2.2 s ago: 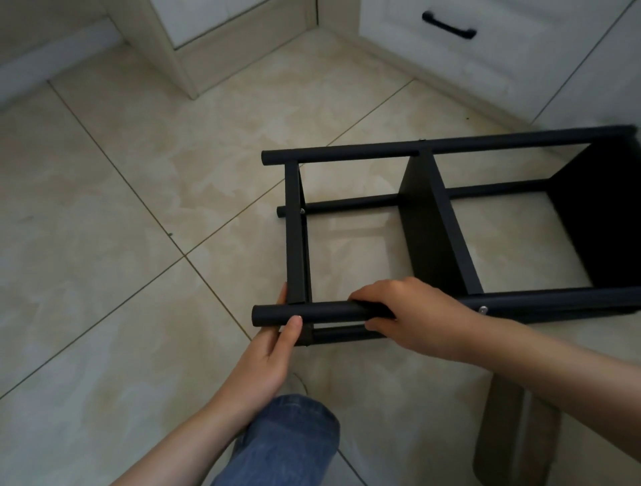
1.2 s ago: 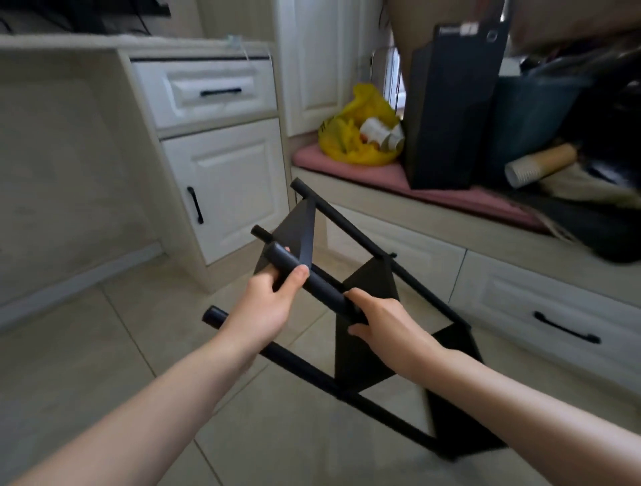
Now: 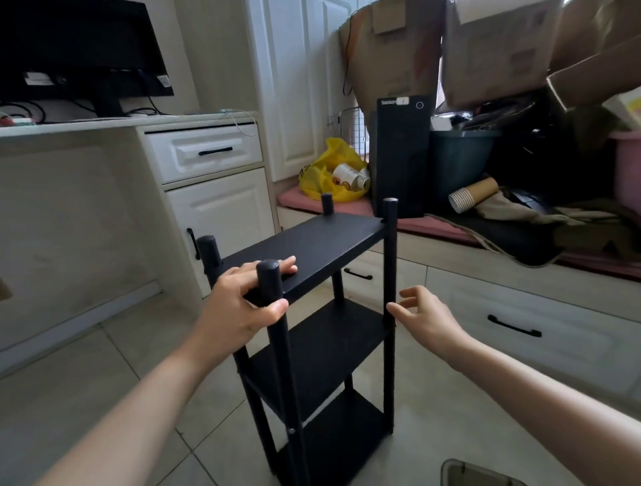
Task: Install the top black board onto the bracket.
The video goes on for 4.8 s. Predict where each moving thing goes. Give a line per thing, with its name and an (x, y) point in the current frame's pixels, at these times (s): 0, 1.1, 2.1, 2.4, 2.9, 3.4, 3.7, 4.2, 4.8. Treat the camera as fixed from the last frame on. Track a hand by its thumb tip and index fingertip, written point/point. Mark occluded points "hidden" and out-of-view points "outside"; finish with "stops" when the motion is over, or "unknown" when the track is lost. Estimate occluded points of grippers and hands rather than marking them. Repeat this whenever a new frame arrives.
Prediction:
black three-tier shelf rack: (319, 351) (323, 346) (352, 358) (359, 355) (389, 373) (394, 382) (399, 383) (402, 389) (402, 388)
left hand: (287, 301)/(295, 258) (242, 300)/(247, 269) (259, 259)/(249, 264) (275, 260)/(261, 268) (384, 278)/(395, 284) (409, 287)/(431, 294) (414, 294)/(431, 297) (412, 297)/(432, 302) (407, 298)/(430, 307)
right hand: (389, 299)/(399, 291) (412, 294)/(412, 284) (421, 349)/(421, 339) (435, 349)/(435, 344) (451, 292)/(442, 271) (435, 289)/(421, 262) (435, 288)/(423, 261) (435, 292)/(428, 258) (468, 410)/(462, 413)

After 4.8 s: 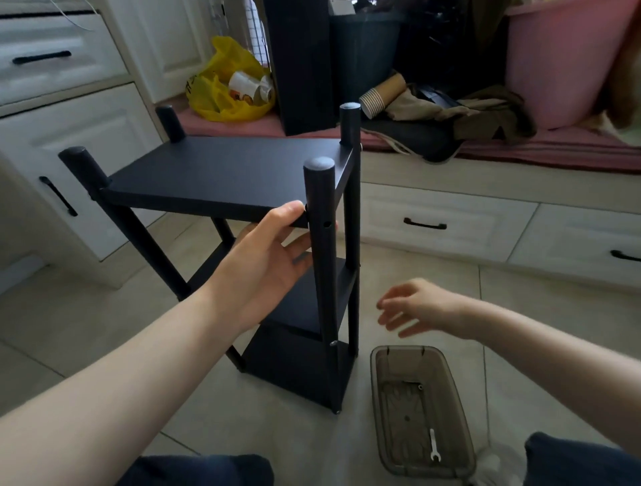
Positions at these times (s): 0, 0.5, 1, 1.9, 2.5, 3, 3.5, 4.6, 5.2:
black three-tier shelf rack: (306, 301) (306, 298) (314, 292) (325, 280) (320, 282) (318, 288) (307, 300) stops
translucent brown plastic box: (421, 411) (421, 411) (403, 394) (395, 390) stops
right hand: (383, 304)/(379, 308) (373, 397)/(391, 399) (366, 398)/(371, 406) (387, 393)/(382, 391) (389, 393)/(384, 392) (393, 403)/(389, 403) (376, 369)/(375, 364) (352, 249)/(354, 237) (341, 260)/(346, 248)

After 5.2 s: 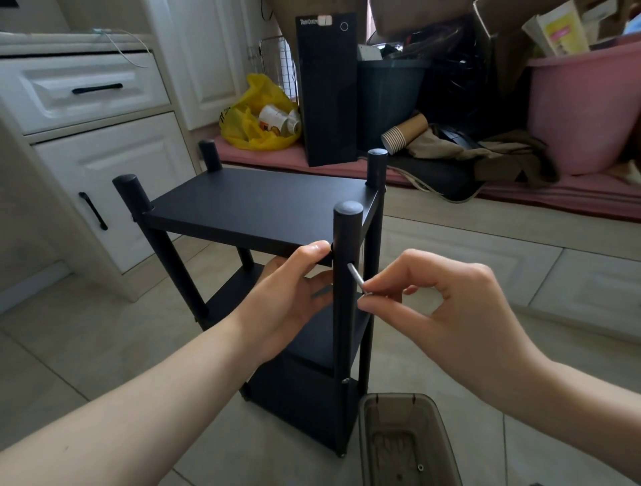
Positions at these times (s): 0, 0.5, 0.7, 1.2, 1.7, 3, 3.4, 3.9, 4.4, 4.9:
black three-tier shelf rack: (319, 339) (315, 341) (316, 340) (316, 338) (314, 337) (307, 339) (308, 329) (310, 332) stops
left hand: (327, 243)/(349, 252) (328, 244)/(352, 250) (327, 243)/(351, 254) (325, 242)/(351, 250) (324, 240)/(348, 250) (328, 234)/(353, 241) (326, 227)/(354, 234) (350, 271)/(322, 230) (356, 254)/(338, 227) (354, 250)/(342, 214)
right hand: (361, 306)/(367, 295) (361, 297)/(367, 290) (358, 294)/(365, 288) (351, 282)/(356, 274) (351, 279)/(352, 271) (344, 269)/(365, 253) (332, 267)/(354, 196) (345, 256)/(337, 219) (362, 213)/(341, 237) (345, 218)/(330, 232)

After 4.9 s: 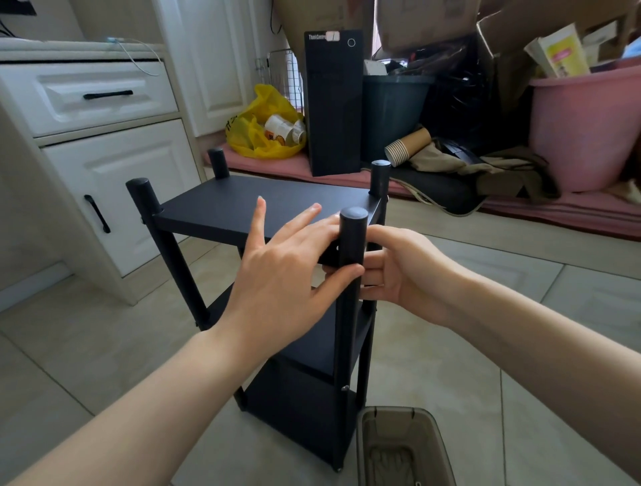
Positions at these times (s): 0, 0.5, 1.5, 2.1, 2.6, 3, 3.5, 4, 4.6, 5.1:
black three-tier shelf rack: (316, 346) (314, 345) (331, 339) (341, 333) (340, 331) (339, 335) (311, 347) (283, 331) (214, 277) (195, 292)
translucent brown plastic box: (404, 451) (404, 451) (404, 451) (404, 451) (437, 463) (424, 433) stops
left hand: (359, 261)/(347, 226) (356, 266)/(347, 235) (354, 257)/(341, 235) (354, 256)/(339, 235) (352, 257)/(339, 235) (356, 257)/(342, 234) (356, 261)/(342, 232) (334, 237)/(324, 207) (210, 158)/(209, 167) (125, 169)/(138, 191)
right hand: (350, 230)/(334, 243) (370, 254)/(350, 264) (396, 469)/(391, 464) (411, 469)/(406, 462) (428, 451)/(421, 443) (437, 415)/(431, 416) (382, 313)/(371, 323) (339, 293)/(332, 305) (266, 226)/(259, 236) (222, 217)/(218, 227)

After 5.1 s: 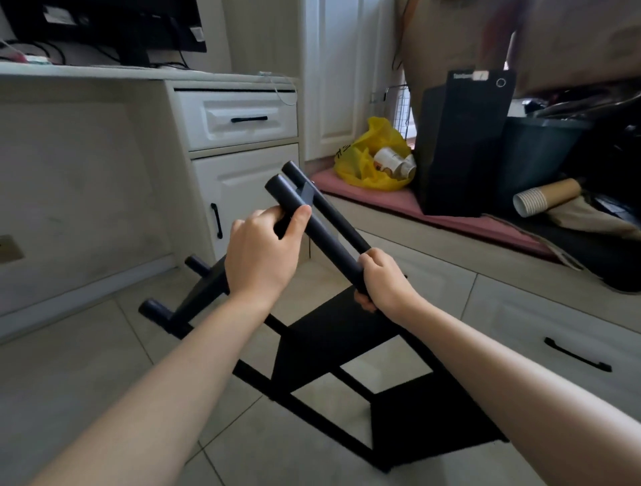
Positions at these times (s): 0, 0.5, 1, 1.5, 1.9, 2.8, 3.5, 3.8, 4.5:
black three-tier shelf rack: (335, 336) (373, 410) (399, 414) (401, 413) (389, 405) (376, 405) (378, 408) (382, 411) (386, 412)
silver bolt: hidden hidden (306, 425) (307, 425) (306, 431) (304, 445) (302, 446) (302, 450) (301, 455)
left hand: (306, 202)/(304, 222) (279, 370)/(277, 374) (307, 432)/(300, 412) (312, 425)/(302, 417) (315, 432)/(296, 430) (313, 449)/(286, 443) (309, 445)/(301, 414) (310, 444)/(305, 419) (310, 448)/(306, 418)
right hand: (364, 256)/(358, 266) (358, 342)/(357, 358) (376, 385)/(379, 395) (339, 357)/(341, 368) (307, 340)/(310, 348) (296, 340)/(295, 349) stops

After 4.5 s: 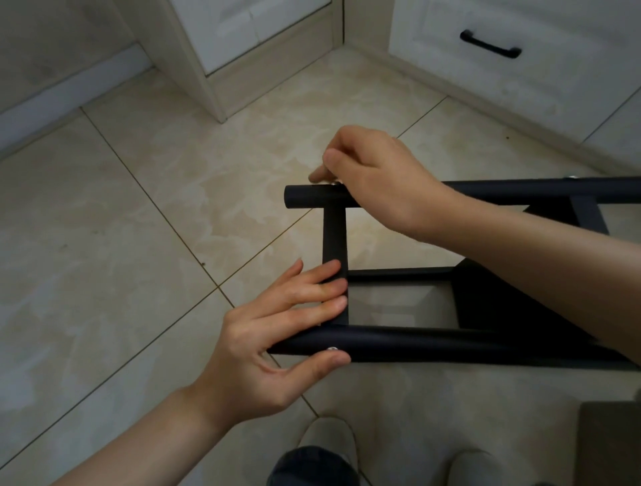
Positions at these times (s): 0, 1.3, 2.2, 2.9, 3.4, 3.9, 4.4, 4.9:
black three-tier shelf rack: (516, 296) (525, 281) (526, 272) (524, 273) (527, 269) (519, 299) (517, 290) (529, 296)
silver bolt: (333, 349) (336, 398) (337, 398) (338, 399) (336, 378) (336, 374) (342, 345) (346, 358)
left hand: (347, 339)/(340, 290) (351, 382)/(338, 333) (352, 381)/(340, 330) (355, 380)/(338, 331) (354, 366)/(346, 319) (356, 368)/(345, 310) (367, 371)/(334, 318) (365, 374)/(330, 337)
right hand: (325, 147)/(318, 166) (334, 349)/(339, 349) (341, 353)/(350, 356) (334, 352)/(346, 362) (344, 330)/(335, 336) (334, 190)/(353, 221) (296, 165)/(322, 190) (307, 169)/(329, 203)

